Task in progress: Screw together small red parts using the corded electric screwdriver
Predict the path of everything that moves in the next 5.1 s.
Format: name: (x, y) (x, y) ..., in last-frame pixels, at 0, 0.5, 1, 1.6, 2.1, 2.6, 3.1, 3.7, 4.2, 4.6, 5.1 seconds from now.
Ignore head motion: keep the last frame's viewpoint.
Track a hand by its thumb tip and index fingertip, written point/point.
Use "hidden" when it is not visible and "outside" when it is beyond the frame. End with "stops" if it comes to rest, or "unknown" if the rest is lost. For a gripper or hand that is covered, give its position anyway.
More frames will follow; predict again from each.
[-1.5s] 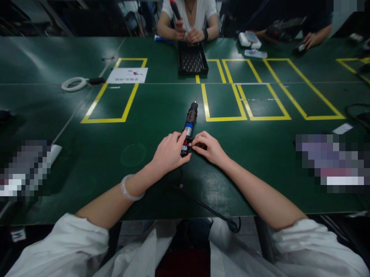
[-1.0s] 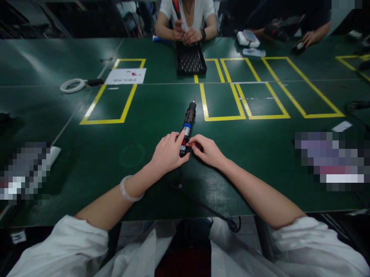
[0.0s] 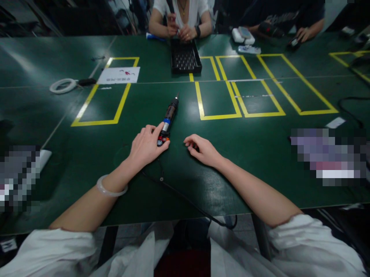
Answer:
corded electric screwdriver: (168, 122) (123, 109) (100, 98) (99, 98) (100, 98) (98, 101) stops
small red part: (166, 139) (124, 123) (98, 110) (97, 109) (99, 107) (184, 148) (186, 145) stops
left hand: (168, 141)/(163, 123) (129, 123)/(119, 111) (104, 111)/(94, 108) (103, 109)/(94, 109) (107, 106)/(102, 104) (187, 152)/(193, 133) (181, 138)/(184, 146) (186, 148)/(184, 144) (186, 147)/(183, 143) (179, 139)/(180, 136) (124, 114)/(99, 99)
right hand: (191, 150)/(185, 145) (191, 149)/(185, 147) (189, 149)/(185, 149) (189, 149)/(185, 150) (189, 149)/(185, 150) (184, 155)/(182, 146) (186, 150)/(186, 144) (187, 144)/(188, 144) (186, 147)/(187, 144) stops

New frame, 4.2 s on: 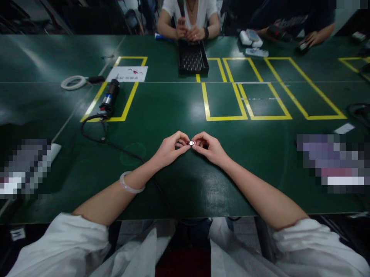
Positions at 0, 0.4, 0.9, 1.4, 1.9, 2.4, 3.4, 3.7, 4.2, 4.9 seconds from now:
corded electric screwdriver: (109, 99) (109, 99) (109, 99) (108, 98) (109, 97) (133, 106) (186, 128) (186, 128) (186, 129) (186, 125)
small red part: (193, 143) (192, 142) (193, 143) (192, 144) (191, 145) (191, 145) (194, 143) (191, 145) (190, 145) (181, 145)
left hand: (191, 146)/(189, 143) (185, 139)/(186, 135) (132, 112)/(108, 96) (115, 121)/(102, 118) (116, 118)/(105, 114) (143, 128)/(134, 120) (190, 154)/(182, 137) (190, 155)/(182, 138) (190, 154)/(183, 136) (183, 146)/(179, 127)

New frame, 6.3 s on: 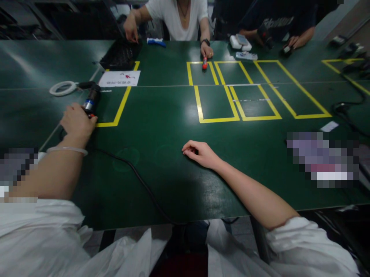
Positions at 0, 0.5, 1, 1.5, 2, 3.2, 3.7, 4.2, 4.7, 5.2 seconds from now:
small red part: (92, 115) (141, 116) (184, 148) stops
left hand: (100, 111)/(82, 110) (138, 112)/(138, 112) (185, 143)/(190, 135) (187, 148)/(186, 145) (187, 147)/(186, 144) (187, 150)/(185, 144) (188, 149)/(186, 144) (187, 147)/(185, 144) stops
right hand: (185, 153)/(184, 153) (186, 152)/(184, 150) (184, 153)/(185, 149) (186, 149)/(188, 145) (187, 148)/(188, 143) (187, 149)/(187, 144) (188, 145)/(190, 145) (186, 150)/(188, 144) (187, 145)/(190, 149) (185, 148)/(189, 149)

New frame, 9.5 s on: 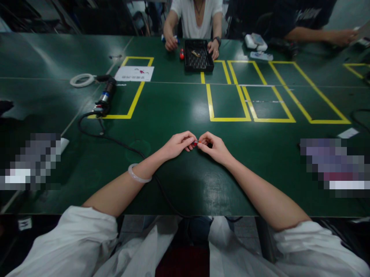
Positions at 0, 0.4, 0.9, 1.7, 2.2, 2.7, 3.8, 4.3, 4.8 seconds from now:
corded electric screwdriver: (106, 96) (106, 96) (106, 96) (106, 96) (106, 96) hidden (191, 127) (191, 128) (184, 123)
small red part: (196, 143) (196, 142) (196, 141) (196, 142) (196, 142) (196, 141) (192, 143) (192, 143) (177, 139)
left hand: (195, 139)/(196, 143) (195, 139)/(196, 142) (197, 145)/(196, 140) (162, 116)/(160, 110) (114, 112)/(100, 107) unknown
right hand: (198, 145)/(200, 144) (197, 145)/(199, 144) (198, 145)/(200, 140) (198, 146)/(198, 141) (198, 146)/(198, 142) (198, 145)/(198, 140) (195, 147)/(195, 146) (195, 146)/(192, 145) (196, 148)/(192, 144)

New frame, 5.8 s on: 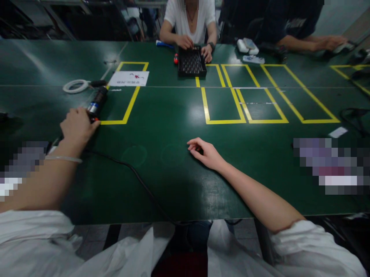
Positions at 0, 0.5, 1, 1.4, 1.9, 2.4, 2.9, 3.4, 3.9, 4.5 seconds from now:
small red part: (95, 119) (143, 118) (189, 149) (193, 146) stops
left hand: (103, 118)/(88, 112) (141, 114)/(140, 115) (192, 143)/(196, 137) (191, 141)/(191, 147) (192, 144)/(193, 147) (193, 146)/(193, 147) (194, 148)/(192, 145) stops
right hand: (192, 152)/(188, 146) (192, 151)/(188, 146) (190, 153)/(191, 149) (192, 150)/(194, 146) (192, 150)/(194, 145) (192, 150)/(194, 145) (194, 145)/(195, 143) stops

